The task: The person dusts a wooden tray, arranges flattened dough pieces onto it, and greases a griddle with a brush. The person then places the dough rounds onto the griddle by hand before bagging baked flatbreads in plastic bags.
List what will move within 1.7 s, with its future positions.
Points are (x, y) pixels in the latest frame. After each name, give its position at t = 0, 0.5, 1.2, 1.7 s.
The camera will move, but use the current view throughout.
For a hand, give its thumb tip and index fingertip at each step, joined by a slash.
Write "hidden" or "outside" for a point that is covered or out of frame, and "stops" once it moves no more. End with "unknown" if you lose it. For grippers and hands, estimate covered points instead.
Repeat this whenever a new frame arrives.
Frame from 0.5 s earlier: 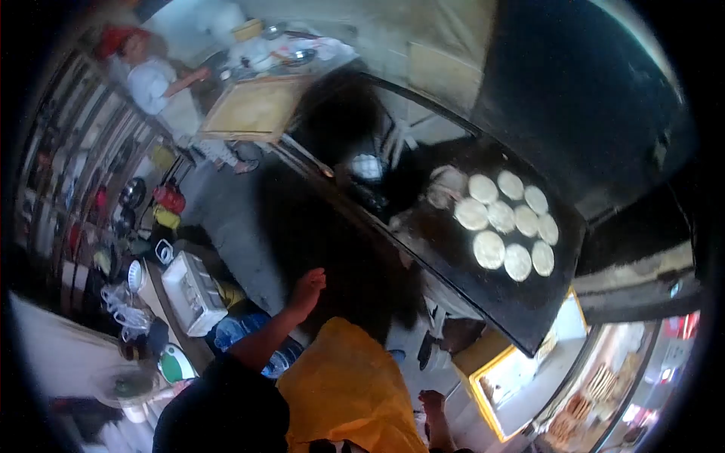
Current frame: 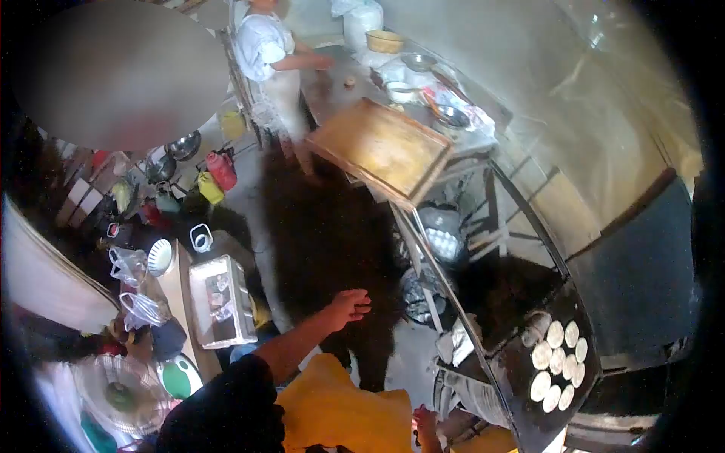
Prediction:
wooden tray: (381, 151) (381, 151) (356, 175) (271, 191)
left hand: (362, 292)/(366, 293) (387, 224)/(387, 229) (321, 229)/(322, 230) (230, 248)/(232, 250)
right hand: (418, 406)/(415, 408) (427, 343)/(425, 344) (448, 233)/(441, 238) (319, 217)/(323, 215)

